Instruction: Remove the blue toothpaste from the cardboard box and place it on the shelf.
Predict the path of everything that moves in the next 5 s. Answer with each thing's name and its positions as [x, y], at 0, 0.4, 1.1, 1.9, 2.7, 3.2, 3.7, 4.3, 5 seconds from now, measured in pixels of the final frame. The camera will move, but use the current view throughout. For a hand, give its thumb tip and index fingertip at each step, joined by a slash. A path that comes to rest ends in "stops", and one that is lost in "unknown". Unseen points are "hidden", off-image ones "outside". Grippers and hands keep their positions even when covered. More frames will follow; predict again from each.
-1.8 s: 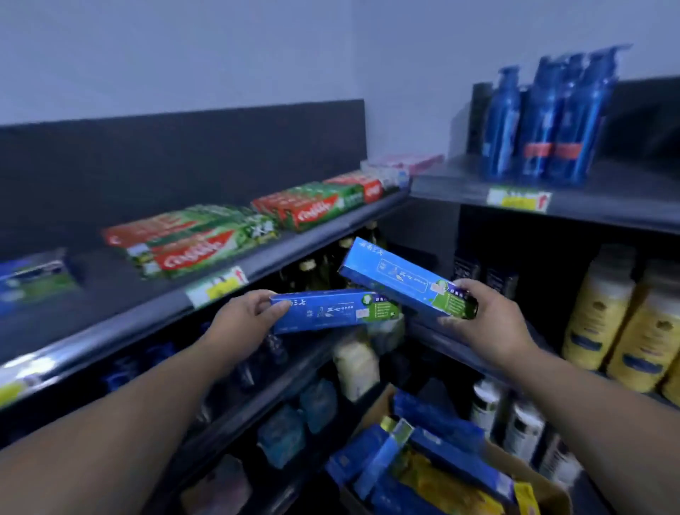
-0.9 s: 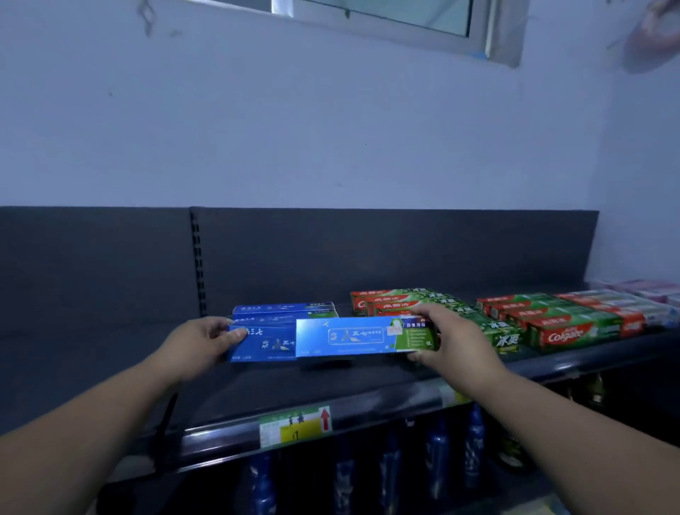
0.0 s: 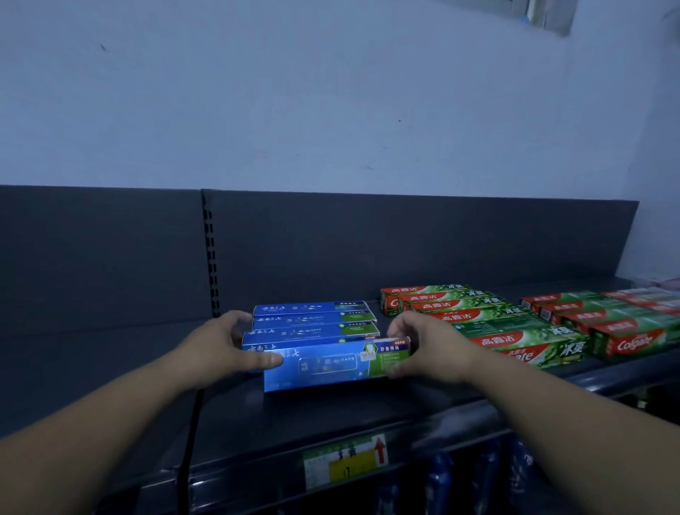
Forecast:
blue toothpaste box with green end: [336, 363] [322, 359] [320, 371] stops
left hand: [280, 362]/[261, 322] [286, 380]/[262, 323] [470, 376]/[427, 301] outside outside outside outside outside outside
right hand: [389, 378]/[392, 344] [376, 373]/[373, 325] [504, 383]/[516, 311] outside outside outside outside outside outside

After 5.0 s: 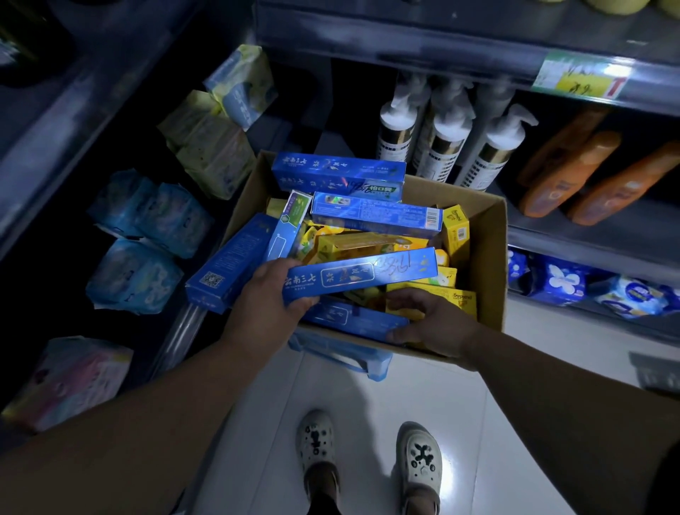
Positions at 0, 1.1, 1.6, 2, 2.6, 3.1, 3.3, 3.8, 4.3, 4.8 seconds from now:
large blue toothpaste box with black handwriting: [359, 274] [319, 177] hidden hidden hidden hidden hidden hidden hidden hidden
large blue toothpaste box: [356, 321] [380, 277] hidden hidden hidden hidden hidden hidden hidden hidden
left hand: [313, 295]/[300, 263] [265, 229]/[243, 207] outside unknown
right hand: [385, 339]/[384, 299] [435, 266]/[431, 242] [631, 92]/[591, 94] unknown

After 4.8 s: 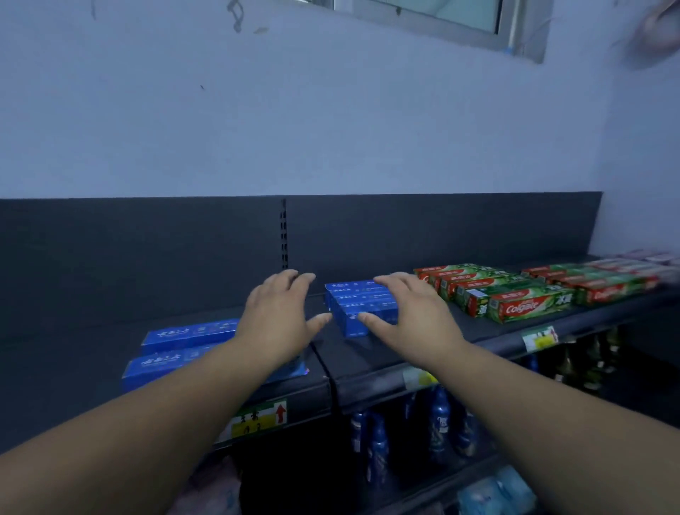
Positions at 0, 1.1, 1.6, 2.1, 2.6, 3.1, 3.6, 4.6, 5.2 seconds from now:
large blue toothpaste box: outside outside outside outside outside outside outside [458, 339] [250, 296]
large blue toothpaste box: outside outside outside outside outside outside outside [490, 344] [350, 297]
left hand: [331, 307]/[311, 264] outside outside/[679, 447] outside outside outside outside [447, 338]/[425, 270] [255, 284]/[241, 234]
right hand: [359, 311]/[375, 275] outside outside outside outside outside outside [579, 394]/[571, 384] [399, 319]/[398, 319]

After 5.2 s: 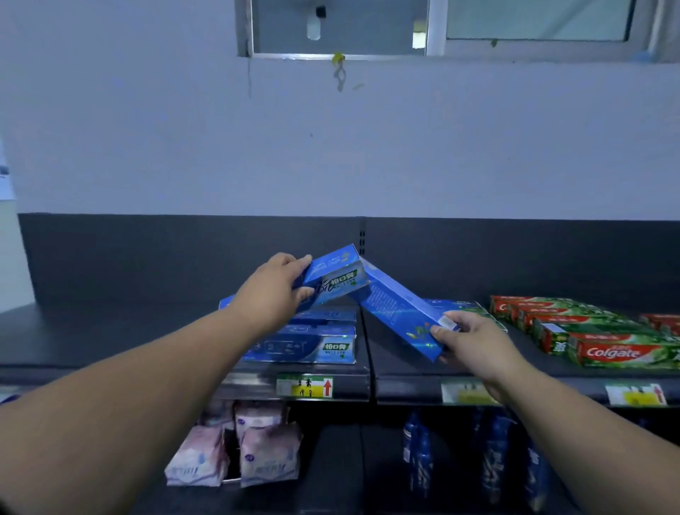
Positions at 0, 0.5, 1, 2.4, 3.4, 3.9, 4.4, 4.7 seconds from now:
large blue toothpaste box: [303, 287] [298, 282] [310, 298] [331, 310] [331, 310] [331, 310] hidden hidden
large blue toothpaste box: [402, 308] [389, 291] [389, 282] [320, 294] [311, 304] [311, 304] hidden hidden
left hand: [312, 281]/[309, 245] [310, 281]/[313, 256] [320, 303]/[326, 287] [275, 287]/[271, 272] [350, 271]/[345, 253] [582, 312]/[561, 266] outside outside
right hand: [431, 329]/[429, 329] [419, 302]/[419, 303] [405, 290]/[406, 290] [341, 288]/[341, 273] [373, 286]/[385, 263] [616, 327]/[649, 275] unknown

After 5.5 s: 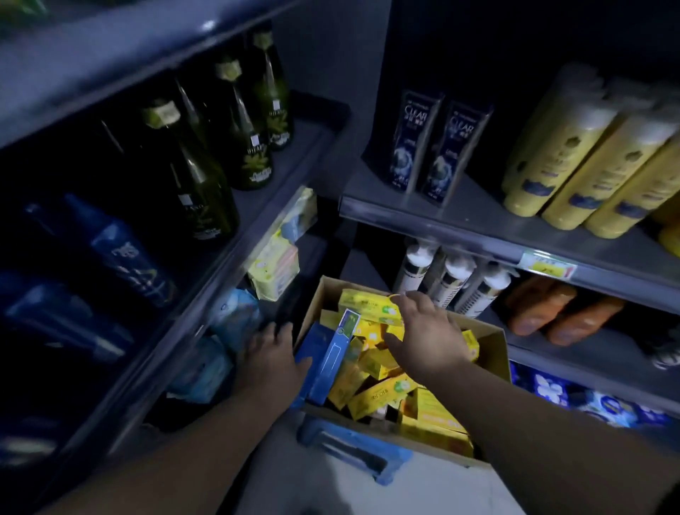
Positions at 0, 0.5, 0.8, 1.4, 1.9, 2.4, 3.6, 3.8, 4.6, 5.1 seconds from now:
blue toothpaste box with green end: [311, 356] [306, 352] [305, 316] [298, 315] [304, 233] hidden hidden hidden hidden hidden
blue toothpaste box with green end: [334, 357] [334, 357] [334, 356] [338, 350] [391, 273] outside hidden hidden hidden hidden
left hand: [310, 350]/[286, 314] [303, 377]/[292, 354] [294, 338]/[287, 318] [286, 335]/[283, 320] [283, 276]/[275, 246] unknown
right hand: [383, 329]/[394, 293] [358, 350]/[358, 321] [364, 335]/[347, 303] [369, 334]/[358, 317] [441, 274]/[441, 263] [499, 25]/[466, 71] unknown

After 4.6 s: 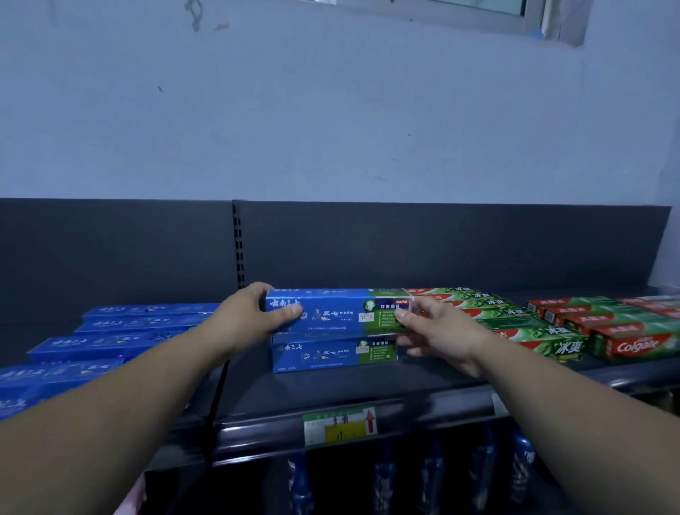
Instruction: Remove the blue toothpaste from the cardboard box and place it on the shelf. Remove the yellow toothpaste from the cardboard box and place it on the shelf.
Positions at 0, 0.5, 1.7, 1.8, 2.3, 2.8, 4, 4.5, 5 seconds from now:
blue toothpaste box with green end: [337, 312] [342, 367] hidden hidden hidden hidden [343, 362] stops
left hand: [305, 307]/[287, 305] [309, 370]/[280, 339] outside outside outside outside outside outside outside
right hand: [392, 313]/[396, 311] [397, 366]/[400, 362] outside outside outside outside outside outside outside

